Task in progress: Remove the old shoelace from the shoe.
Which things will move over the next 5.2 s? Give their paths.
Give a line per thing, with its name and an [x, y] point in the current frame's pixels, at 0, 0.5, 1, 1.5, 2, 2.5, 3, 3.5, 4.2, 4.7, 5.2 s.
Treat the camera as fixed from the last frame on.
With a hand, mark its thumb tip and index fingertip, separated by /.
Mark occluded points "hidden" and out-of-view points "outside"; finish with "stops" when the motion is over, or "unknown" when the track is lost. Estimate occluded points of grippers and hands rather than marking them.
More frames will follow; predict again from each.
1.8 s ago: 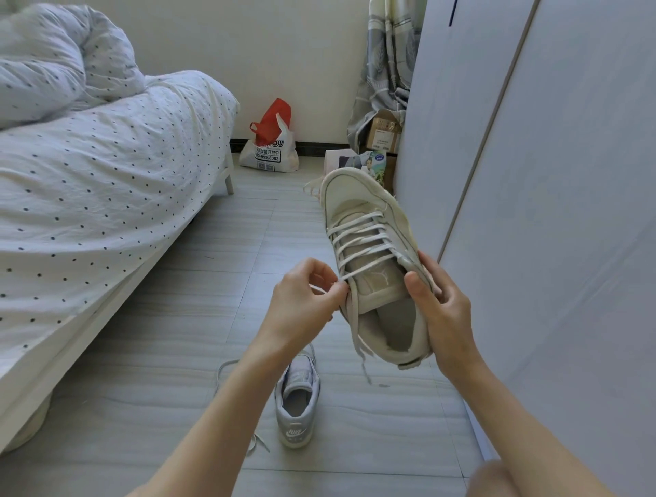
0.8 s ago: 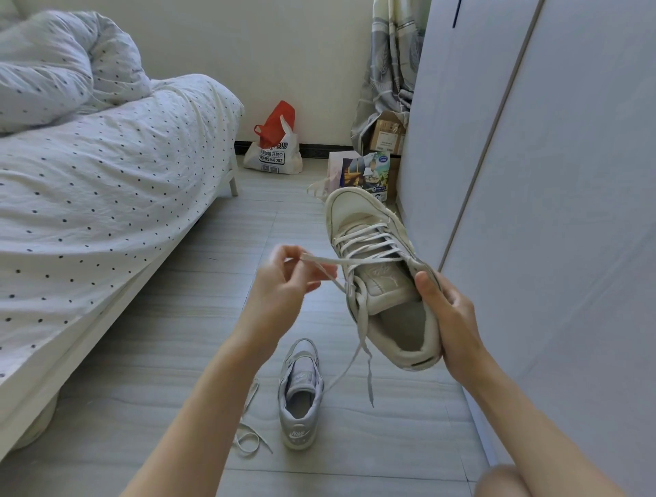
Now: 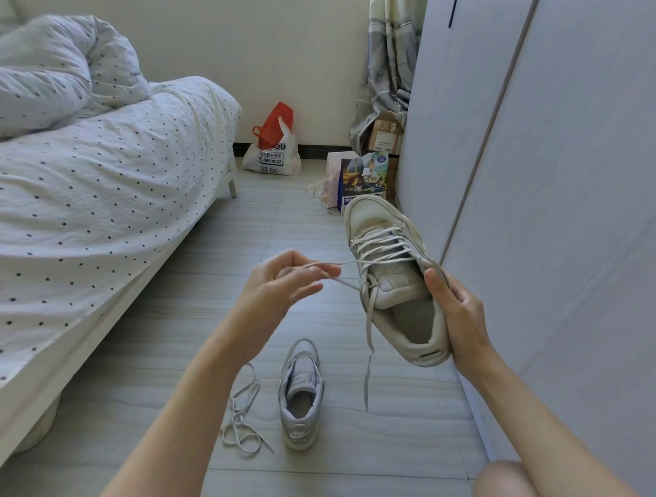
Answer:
beige sneaker with yellowish sole: [397, 280] [386, 292] [358, 307] [361, 319] [361, 320] [364, 322] [365, 321] [359, 326] [378, 290] [376, 274] [364, 282]
off-white flat shoelace: [370, 268] [364, 290] [344, 309] [344, 323] [345, 325] [335, 322] [325, 306] [330, 330] [347, 282] [348, 271] [335, 281]
left hand: [327, 271]/[321, 279] [339, 289]/[330, 300] [333, 284]/[341, 282] [343, 292]/[347, 290] [345, 300]/[354, 292] [335, 287]/[336, 258] [301, 247]/[310, 252] [350, 305]/[352, 305] [333, 281]/[321, 271] [348, 288]/[333, 298] [338, 300]/[324, 288]
right hand: [427, 275]/[421, 263] [407, 293]/[414, 259] [371, 314]/[379, 267] [371, 322]/[378, 274] [371, 325]/[376, 274] [371, 326]/[377, 271] [373, 325]/[377, 270] [370, 333]/[372, 276] [395, 291]/[406, 256] [399, 284]/[412, 247] [383, 294]/[400, 250]

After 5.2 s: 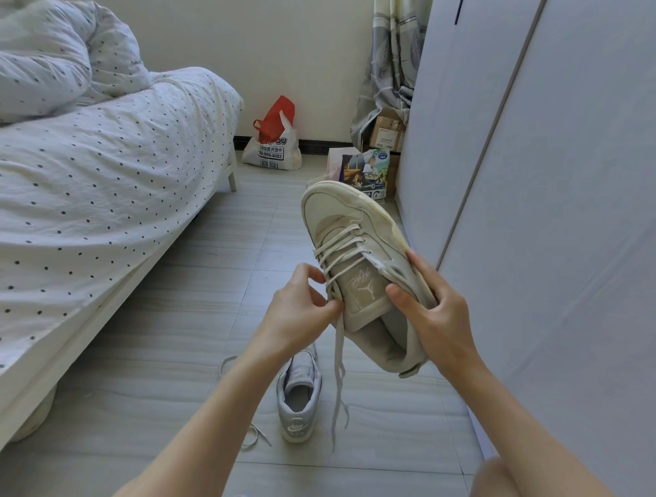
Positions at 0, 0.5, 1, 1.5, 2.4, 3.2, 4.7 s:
beige sneaker with yellowish sole: [368, 277] [356, 279] [370, 277] [386, 281] [415, 286] [352, 300] [363, 296]
off-white flat shoelace: [338, 276] [321, 270] [336, 271] [349, 278] [383, 266] [325, 298] [338, 299]
left hand: [341, 295]/[327, 282] [299, 249]/[300, 266] [324, 279]/[314, 291] [330, 305]/[326, 307] [284, 270]/[282, 281] [319, 270]/[330, 269] [361, 281]/[343, 286]
right hand: [387, 288]/[404, 246] [368, 297]/[386, 243] [393, 285]/[401, 247] [403, 284]/[416, 246] [432, 276]/[440, 255] [362, 304]/[376, 256] [380, 313]/[394, 254]

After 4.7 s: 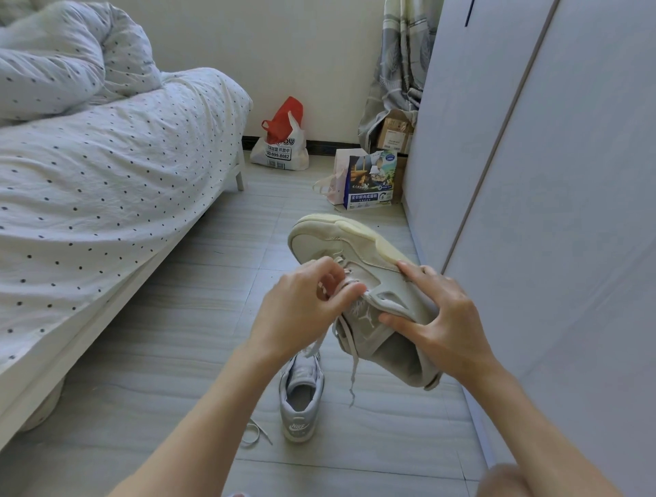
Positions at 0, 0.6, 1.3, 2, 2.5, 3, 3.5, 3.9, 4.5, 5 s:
beige sneaker with yellowish sole: [367, 297] [380, 299] [375, 302] [366, 307] [375, 285] [380, 279] [367, 282] [370, 288] [386, 284] [392, 287]
off-white flat shoelace: [341, 299] [347, 293] [338, 297] [335, 300] [340, 279] [344, 274] [332, 279] [327, 276] [344, 267] [348, 272]
left hand: [365, 282]/[347, 287] [312, 252]/[307, 260] [325, 253]/[327, 268] [347, 275]/[334, 295] [341, 283]/[321, 260] [348, 295]/[350, 305] [318, 270]/[318, 284] [309, 262]/[311, 271] [317, 247]/[308, 261] [319, 275]/[319, 281]
right hand: [383, 314]/[398, 255] [394, 307]/[407, 260] [389, 309]/[402, 261] [371, 319]/[392, 264] [391, 293]/[409, 251] [395, 288]/[414, 247] [382, 293]/[406, 246] [384, 300]/[401, 252] [415, 286]/[417, 254] [418, 285]/[421, 253]

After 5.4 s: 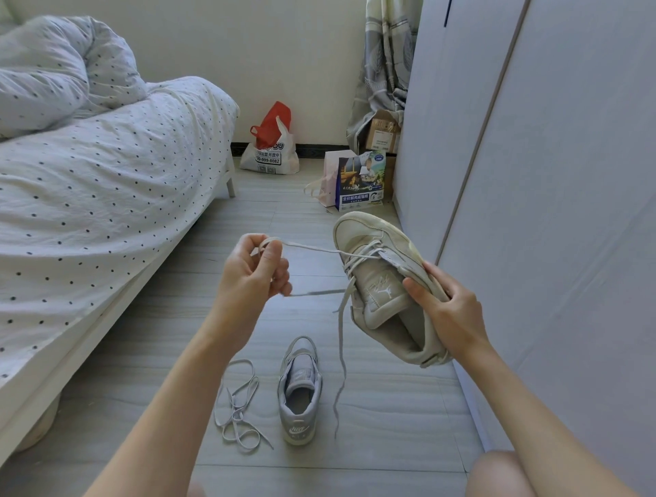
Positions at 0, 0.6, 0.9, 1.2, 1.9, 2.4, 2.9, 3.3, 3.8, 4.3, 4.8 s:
beige sneaker with yellowish sole: [394, 289] [417, 305] [412, 308] [418, 311] [385, 331] [354, 292] [353, 286] [347, 312] [340, 316] [338, 330] [338, 321]
off-white flat shoelace: [348, 272] [368, 287] [367, 289] [366, 298] [338, 321] [314, 275] [315, 268] [308, 288] [296, 296] [298, 325] [294, 330]
left hand: [279, 240]/[276, 250] [298, 302]/[298, 311] [310, 271]/[316, 288] [302, 288]/[301, 307] [258, 288]/[257, 298] [311, 272]/[306, 274] [309, 280]/[302, 298] [313, 272]/[316, 270] [277, 264]/[288, 267] [315, 286]/[297, 302] [311, 280]/[299, 311]
right hand: [408, 281]/[416, 255] [422, 282]/[435, 275] [415, 285]/[427, 276] [416, 285]/[432, 279] [383, 321]/[394, 293] [388, 277]/[370, 285] [392, 269]/[366, 283] [371, 301]/[364, 274] [355, 304]/[352, 273] [346, 331]/[348, 275] [348, 323]/[355, 270]

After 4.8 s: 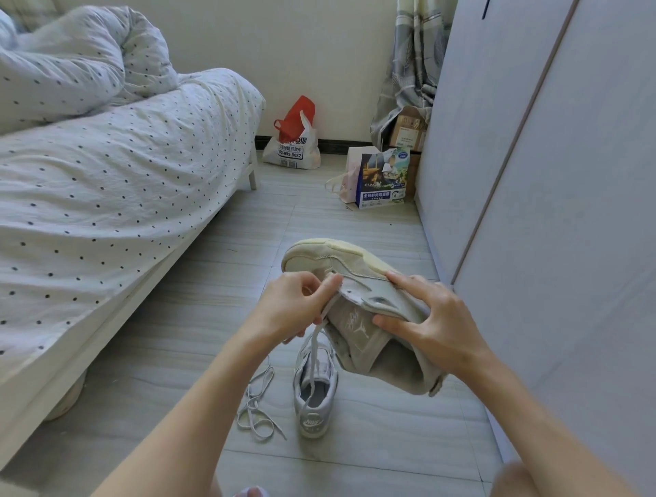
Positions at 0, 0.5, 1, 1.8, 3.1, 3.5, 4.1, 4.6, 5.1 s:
beige sneaker with yellowish sole: [366, 316] [378, 325] [372, 324] [382, 320] [401, 278] [385, 284] [396, 278] [403, 289] [399, 299]
off-white flat shoelace: [320, 322] [334, 310] [329, 319] [342, 318] [359, 264] [342, 269] [347, 264] [356, 272] [350, 287]
left hand: [340, 272]/[326, 303] [281, 244]/[288, 264] [345, 279]/[339, 285] [343, 277]/[343, 288] [382, 301]/[361, 327] [335, 259]/[325, 281] [349, 267]/[328, 253] [338, 262]/[336, 269] [342, 306]/[333, 315]
right hand: [379, 318]/[385, 265] [385, 326]/[389, 276] [380, 328]/[383, 273] [391, 324]/[394, 271] [419, 283]/[432, 247] [408, 295]/[417, 247] [427, 285]/[426, 246] [420, 294]/[430, 253] [429, 289]/[419, 268]

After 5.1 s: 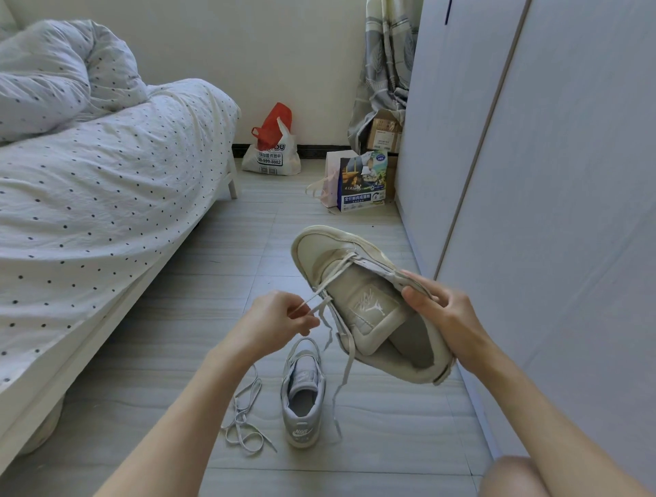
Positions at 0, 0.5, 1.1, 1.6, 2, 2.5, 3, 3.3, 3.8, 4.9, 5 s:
beige sneaker with yellowish sole: [373, 304] [401, 314] [417, 329] [406, 328] [361, 292] [379, 286] [371, 305] [356, 331] [363, 328] [368, 342] [371, 338]
off-white flat shoelace: [326, 295] [353, 303] [369, 321] [355, 327] [319, 283] [328, 277] [323, 295] [309, 315] [313, 312] [315, 339] [319, 335]
left hand: [319, 314]/[310, 324] [289, 254]/[295, 272] [297, 347]/[292, 348] [306, 342]/[311, 356] [313, 281]/[314, 305] [266, 240]/[280, 262] [302, 280]/[298, 287] [309, 289]/[316, 285] [294, 296]/[300, 289] [321, 298]/[307, 313] [301, 266]/[297, 286]
right hand: [400, 294]/[392, 272] [400, 295]/[413, 276] [412, 301]/[428, 291] [404, 304]/[415, 293] [388, 290]/[384, 259] [412, 276]/[401, 260] [394, 299]/[392, 266] [366, 329]/[367, 274] [372, 325]/[373, 279] [369, 345]/[368, 290] [378, 334]/[377, 287]

